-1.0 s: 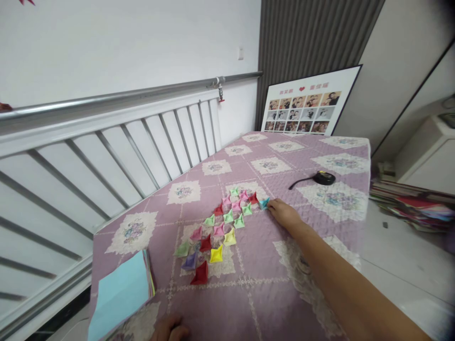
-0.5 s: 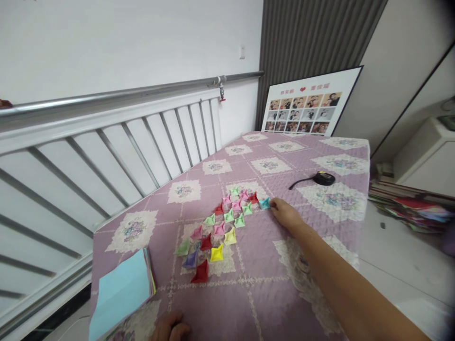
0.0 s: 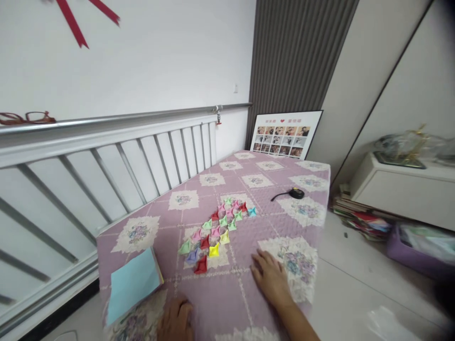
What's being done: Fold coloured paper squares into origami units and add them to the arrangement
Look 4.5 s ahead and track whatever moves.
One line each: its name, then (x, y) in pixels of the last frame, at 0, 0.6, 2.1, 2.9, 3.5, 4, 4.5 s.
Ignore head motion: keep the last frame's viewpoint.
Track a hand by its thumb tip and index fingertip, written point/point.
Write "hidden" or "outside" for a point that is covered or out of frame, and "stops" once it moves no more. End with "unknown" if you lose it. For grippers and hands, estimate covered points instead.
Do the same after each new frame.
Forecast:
light blue paper square: (133, 282) (133, 282) (132, 275) (140, 278) outside outside outside
left hand: (180, 327)/(192, 310) (180, 328)/(189, 314) (136, 294)/(139, 279) (132, 303)/(139, 298) outside outside outside
right hand: (255, 265)/(253, 255) outside/(239, 317) outside/(238, 317) outside/(237, 318) outside outside outside

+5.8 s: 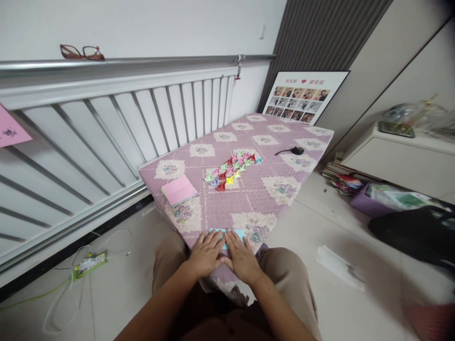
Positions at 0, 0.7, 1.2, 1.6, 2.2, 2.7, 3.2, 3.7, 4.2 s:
left hand: (223, 259)/(225, 239) (216, 248)/(218, 235) (215, 251)/(219, 246) (212, 244)/(212, 243) (211, 238)/(209, 241) (222, 249)/(226, 244) (217, 243)/(221, 242) (214, 231)/(215, 235) (216, 242)/(218, 236)
right hand: (220, 257)/(220, 235) (221, 249)/(218, 243) (226, 249)/(222, 247) (225, 248)/(228, 253) (227, 242)/(232, 250) (230, 241)/(231, 245) (227, 247)/(228, 244) (230, 240)/(230, 246) (234, 238)/(234, 240)

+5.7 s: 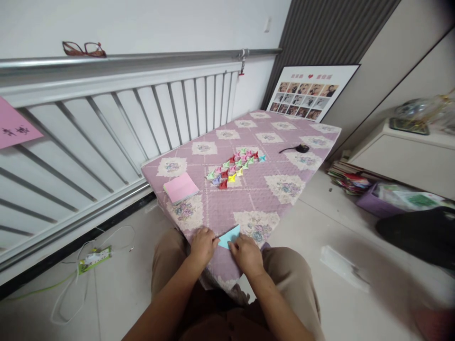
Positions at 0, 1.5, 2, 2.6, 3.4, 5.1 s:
light blue paper square: (228, 238) (229, 238) (229, 239) (226, 249) (224, 255) (222, 275)
left hand: (217, 239)/(213, 242) (227, 267)/(227, 247) (223, 267)/(223, 245) (223, 258)/(223, 258) (223, 256)/(227, 256) (220, 261)/(224, 261)
right hand: (231, 242)/(235, 248) (237, 252)/(236, 246) (233, 248)/(232, 249) (225, 260)/(223, 260) (237, 262)/(235, 259) (229, 276)/(224, 275)

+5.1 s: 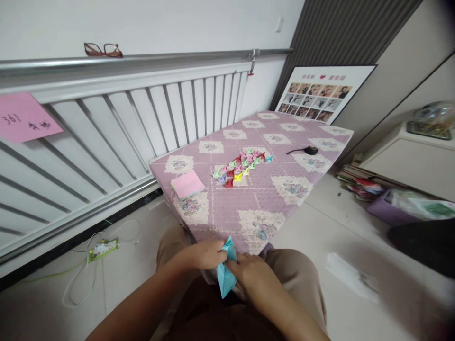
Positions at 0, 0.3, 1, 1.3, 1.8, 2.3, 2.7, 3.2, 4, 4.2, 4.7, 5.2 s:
light blue paper square: (227, 268) (230, 262) (237, 254) (238, 248) (245, 243) (249, 247) (249, 247) (250, 245) (253, 246) (252, 244) (252, 243) (246, 245)
left hand: (226, 254)/(230, 254) (228, 252)/(236, 236) (226, 255)/(223, 256) (230, 249)/(225, 232) (234, 256)/(232, 256) (232, 253)/(232, 255) (228, 252)/(232, 246) (230, 253)/(233, 251) (231, 253)/(235, 249) (231, 251)/(234, 248) stops
right hand: (234, 270)/(229, 268) (238, 271)/(234, 274) (238, 258)/(238, 267) (239, 251)/(240, 258) (243, 250)/(241, 253) (238, 256)/(236, 252) (240, 256)/(236, 250) (242, 256)/(241, 256) (245, 252)/(242, 248) (244, 252)/(240, 254) (245, 252)/(240, 257) (266, 257)/(246, 248)

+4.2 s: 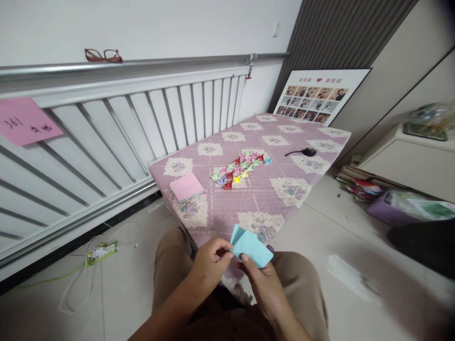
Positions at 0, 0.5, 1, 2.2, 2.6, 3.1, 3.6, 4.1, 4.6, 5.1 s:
light blue paper square: (250, 246) (250, 245) (244, 247) (245, 253) (245, 252) (241, 247) (243, 245) (244, 245) (242, 249) (244, 260)
left hand: (229, 254)/(232, 250) (228, 254)/(231, 250) (223, 251)/(228, 250) (230, 257)/(232, 257) (229, 255)/(233, 255) (225, 251)/(226, 251) (228, 255)/(228, 251) (231, 258)/(230, 248) (235, 267)/(241, 261) (238, 275)/(245, 268)
right hand: (242, 254)/(239, 256) (243, 254)/(239, 260) (264, 260)/(244, 250) (241, 258)/(238, 258) (241, 258)/(238, 258) (253, 273)/(239, 251) (239, 259)/(236, 259) (240, 253)/(238, 253) (243, 253)/(254, 231) (248, 251)/(244, 257)

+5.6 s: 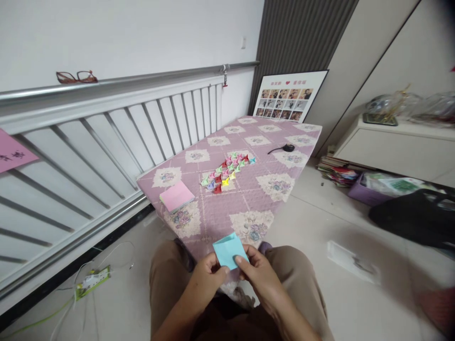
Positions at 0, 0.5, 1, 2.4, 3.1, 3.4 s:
light blue paper square: (230, 252) (226, 255) (226, 250) (223, 243) stops
left hand: (228, 268)/(233, 260) (220, 252)/(222, 257) (218, 250)/(220, 252) (227, 277)/(228, 253) stops
right hand: (234, 254)/(233, 254) (228, 258)/(230, 264) (233, 252)/(233, 254) (232, 246)/(230, 239) (229, 242)/(227, 240) (231, 243)/(231, 245)

